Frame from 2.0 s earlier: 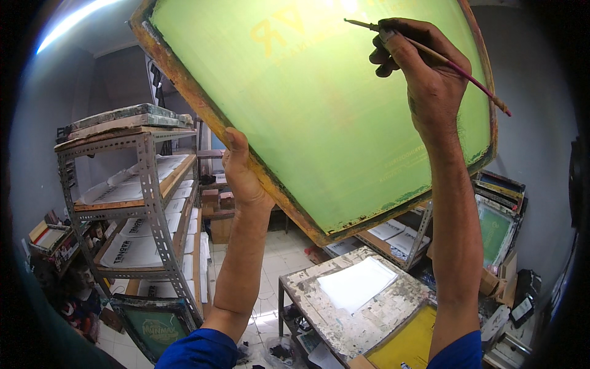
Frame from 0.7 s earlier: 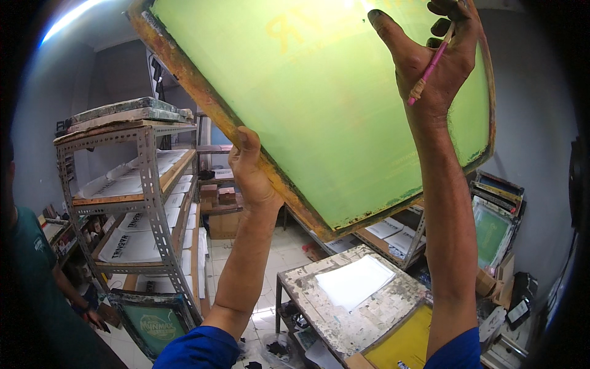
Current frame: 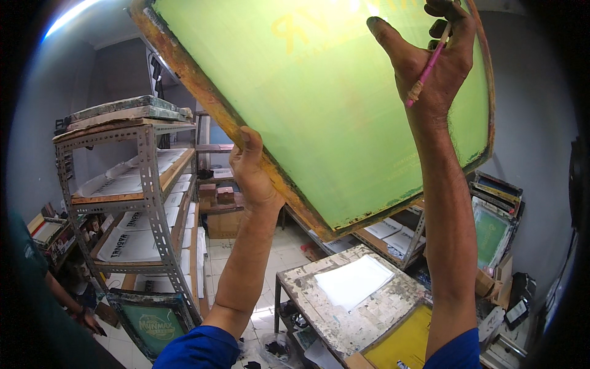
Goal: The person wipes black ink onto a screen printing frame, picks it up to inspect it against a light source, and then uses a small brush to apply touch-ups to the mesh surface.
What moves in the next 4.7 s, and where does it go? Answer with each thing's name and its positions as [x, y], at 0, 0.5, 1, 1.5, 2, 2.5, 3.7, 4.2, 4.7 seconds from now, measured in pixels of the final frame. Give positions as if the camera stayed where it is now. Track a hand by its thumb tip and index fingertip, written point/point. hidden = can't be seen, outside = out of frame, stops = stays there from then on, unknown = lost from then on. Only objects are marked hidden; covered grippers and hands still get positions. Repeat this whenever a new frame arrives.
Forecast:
green mesh screen printing frame: [329, 85] [324, 87] [327, 88] [326, 89] [312, 94] [309, 88] [313, 96] [310, 95] [308, 96]
small pink-handled brush: [441, 46] [438, 49] [443, 53] [453, 70] [492, 96] [488, 71] [441, 41] [436, 37] [434, 39]
left hand: [242, 131]/[264, 118] [240, 131]/[262, 121] [244, 132]/[266, 122] [241, 132]/[264, 119] [225, 166]/[244, 144] [222, 156]/[242, 134] [228, 161]/[247, 143] [226, 163]/[244, 143] [223, 165]/[242, 142]
right hand: [389, 22]/[432, 4] [383, 23]/[428, 6] [392, 28]/[434, 10] [422, 28]/[443, 6] [492, 76]/[499, 44] [468, 50]/[463, 30] [405, 19]/[402, 8] [396, 18]/[395, 7] [395, 20]/[394, 8]

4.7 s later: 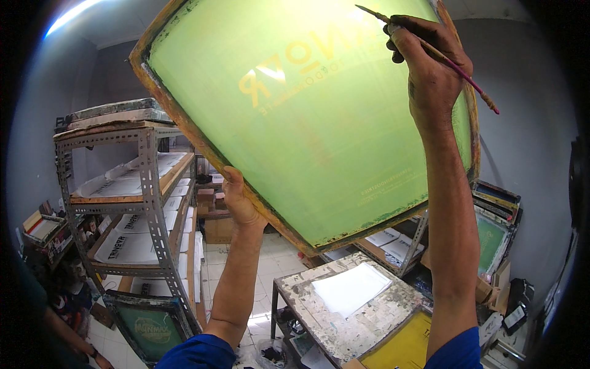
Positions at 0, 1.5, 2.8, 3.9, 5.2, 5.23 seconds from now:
green mesh screen printing frame: [311, 104] [308, 105] [306, 109] [303, 57] [329, 49] [327, 49]
small pink-handled brush: [436, 52] [438, 56] [431, 62] [493, 92] [478, 131] [478, 132]
left hand: [226, 171]/[244, 149] [222, 177]/[242, 152] [223, 179]/[241, 156] [226, 98]/[248, 93] [242, 85]/[264, 77] [242, 83]/[263, 75]
right hand: [399, 32]/[398, 20] [400, 33]/[399, 21] [394, 40]/[395, 31] [475, 65]/[476, 53] [465, 112]/[471, 101] [466, 113]/[471, 101]

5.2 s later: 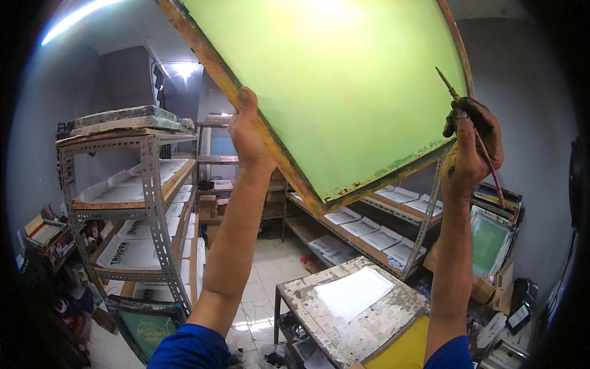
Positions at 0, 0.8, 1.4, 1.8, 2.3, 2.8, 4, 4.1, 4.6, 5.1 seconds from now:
green mesh screen printing frame: [324, 55] [302, 46] [267, 27] [255, 24] [272, 18] [287, 21] [329, 27] [327, 28] [310, 44] [303, 58]
small pink-handled brush: [477, 134] [481, 144] [480, 140] [456, 112] [457, 103] [453, 100] [463, 96] [468, 96] [459, 106] [442, 117]
left hand: [241, 91]/[263, 82] [193, 78]/[216, 66] [166, 74]/[186, 61] [162, 77]/[184, 60] [173, 65]/[196, 50] [193, 62]/[216, 49] [232, 58]/[257, 45] [229, 62]/[254, 47] [201, 99]/[222, 79] [195, 115]/[217, 91]
right hand: [464, 115]/[469, 103] [470, 125]/[476, 113] [466, 122]/[473, 108] [437, 93]/[444, 79] [436, 77]/[442, 64] [431, 74]/[435, 62] [435, 68]/[441, 57] [442, 67]/[448, 57] [432, 79]/[438, 70] [412, 91]/[419, 82]

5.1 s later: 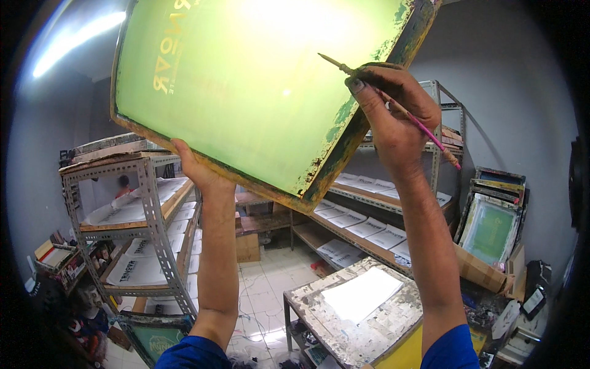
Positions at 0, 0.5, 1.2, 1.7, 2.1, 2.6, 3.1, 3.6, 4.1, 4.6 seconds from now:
green mesh screen printing frame: [265, 72] [258, 65] [258, 61] [260, 43] [267, 33] [265, 26] [259, 25] [248, 27] [244, 34] [247, 41]
small pink-handled brush: [396, 106] [402, 93] [414, 79] [427, 51] [442, 40] [448, 30] [439, 26] [427, 34] [419, 37] [408, 50]
left hand: [173, 139]/[193, 115] [175, 135]/[194, 112] [177, 129]/[195, 106] [175, 109]/[196, 85] [178, 94]/[200, 73] [173, 83]/[196, 64] [170, 80]/[193, 62] [162, 89]/[184, 70] [164, 97]/[186, 77] [171, 106]/[191, 87]
right hand: [359, 86]/[365, 75] [365, 73]/[371, 61] [381, 53]/[385, 42] [391, 24]/[394, 13] [407, 8]/outside outside outside [379, 3]/outside [373, 8]/[370, 1] [366, 30]/[367, 15]

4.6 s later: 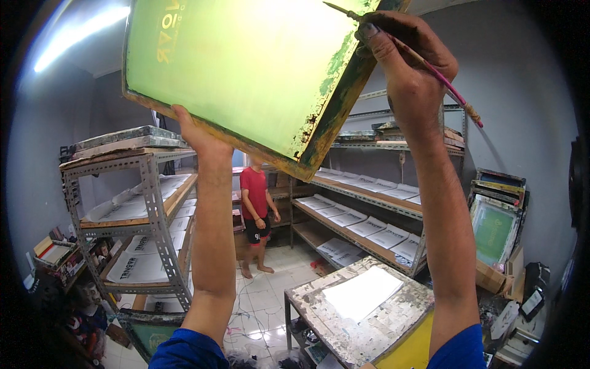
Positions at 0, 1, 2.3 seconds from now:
green mesh screen printing frame: [251, 41] [254, 58] [273, 44]
small pink-handled brush: [414, 55] [395, 124] [437, 119]
left hand: [174, 106]/[194, 87] [171, 120]/[190, 98] [173, 92]/[194, 73]
right hand: [372, 34]/[374, 18] [364, 110]/[369, 95] [418, 106]/[420, 92]

